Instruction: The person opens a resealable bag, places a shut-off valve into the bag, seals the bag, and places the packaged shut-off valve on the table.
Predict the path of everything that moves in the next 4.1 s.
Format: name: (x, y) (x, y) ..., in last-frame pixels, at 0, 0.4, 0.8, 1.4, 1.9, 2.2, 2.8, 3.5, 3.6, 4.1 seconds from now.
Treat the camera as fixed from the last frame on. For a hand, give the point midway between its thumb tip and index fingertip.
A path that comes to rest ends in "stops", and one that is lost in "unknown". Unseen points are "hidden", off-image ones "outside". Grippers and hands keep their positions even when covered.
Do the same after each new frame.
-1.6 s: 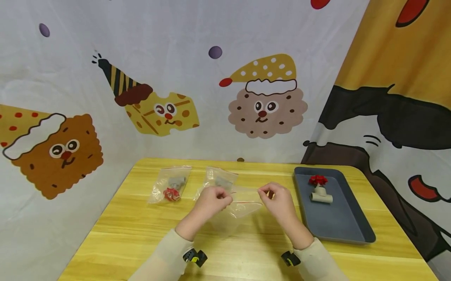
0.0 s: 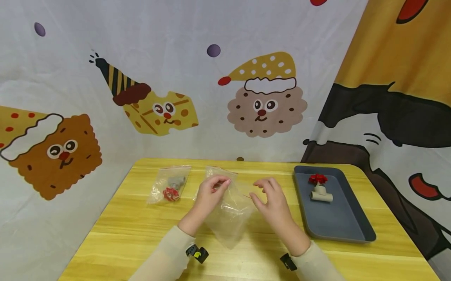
clear resealable bag with red zip strip: (230, 217) (229, 216) (229, 217) (228, 210) (228, 200) (228, 199) (227, 199) (230, 196) stops
right hand: (252, 191) (243, 194) (243, 197) (244, 202) (240, 203) (239, 204) (235, 210) (253, 195) (261, 193) (302, 184)

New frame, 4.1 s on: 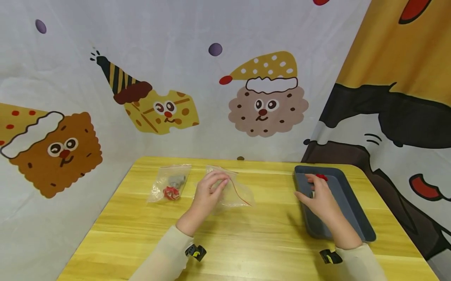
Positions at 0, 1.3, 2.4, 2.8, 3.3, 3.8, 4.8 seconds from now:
right hand: (302, 184) (323, 190) (318, 193) (323, 195) (322, 197) (323, 197) (327, 191)

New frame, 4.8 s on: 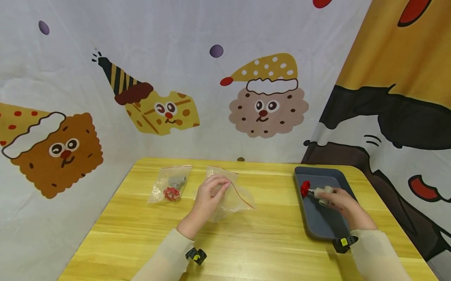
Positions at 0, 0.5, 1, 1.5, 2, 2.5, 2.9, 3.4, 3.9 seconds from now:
gray shut-off valve with red handwheel: (318, 193) (317, 192) (310, 188) (302, 183) (287, 186) (278, 188) (269, 189) (261, 189) (255, 192)

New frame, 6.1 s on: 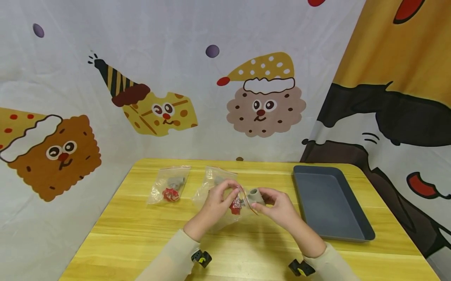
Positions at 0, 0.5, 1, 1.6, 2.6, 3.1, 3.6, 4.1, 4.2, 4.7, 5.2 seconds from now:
clear resealable bag with red zip strip: (224, 206) (226, 207) (228, 206) (231, 206) stops
gray shut-off valve with red handwheel: (247, 200) (244, 200) (241, 206) (237, 209) (234, 205) (233, 211) stops
left hand: (242, 190) (243, 191) (244, 191) (244, 191) (235, 185) (230, 183) (231, 183) (236, 186) (237, 187) stops
right hand: (254, 198) (251, 199) (247, 205) (244, 208) (258, 208) (265, 204) (267, 203) (262, 198) (257, 196) (243, 193) (241, 192)

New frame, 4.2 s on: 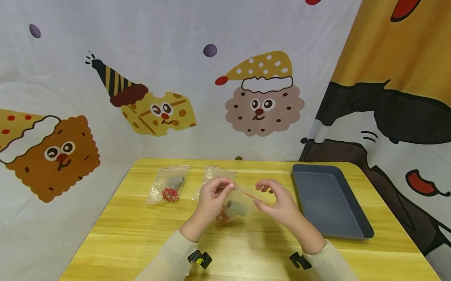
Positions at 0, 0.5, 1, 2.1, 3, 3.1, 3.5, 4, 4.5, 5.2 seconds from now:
right hand: (256, 195) (242, 192) (240, 192) (241, 193) (246, 198) (247, 198) (248, 200) (251, 201) (253, 203) (257, 206)

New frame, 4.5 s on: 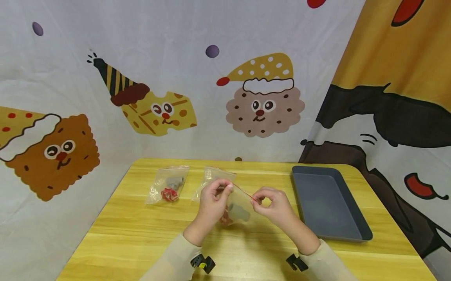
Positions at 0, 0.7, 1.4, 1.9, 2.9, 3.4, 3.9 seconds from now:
right hand: (253, 203) (257, 207) (261, 207) (263, 208) (269, 210) stops

